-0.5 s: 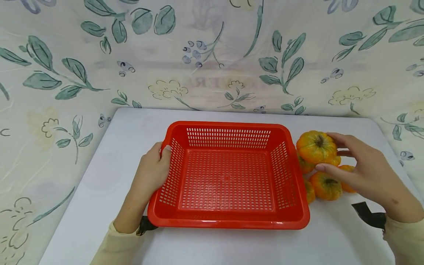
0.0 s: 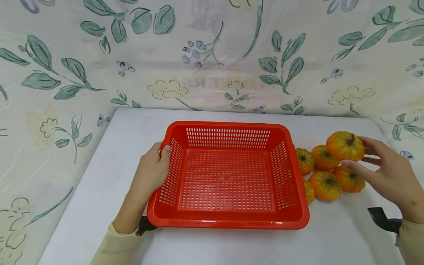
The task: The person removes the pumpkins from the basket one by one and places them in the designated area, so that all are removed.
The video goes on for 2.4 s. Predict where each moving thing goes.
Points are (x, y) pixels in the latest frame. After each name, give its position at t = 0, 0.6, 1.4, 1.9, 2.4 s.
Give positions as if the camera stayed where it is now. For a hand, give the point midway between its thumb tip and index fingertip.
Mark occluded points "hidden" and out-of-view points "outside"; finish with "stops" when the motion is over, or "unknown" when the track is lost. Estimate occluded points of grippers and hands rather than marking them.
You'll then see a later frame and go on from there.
small orange pumpkin: (345, 146) (355, 149) (355, 154) (350, 154) (349, 154)
right hand: (335, 149) (349, 151) (350, 155) (346, 156) (346, 156)

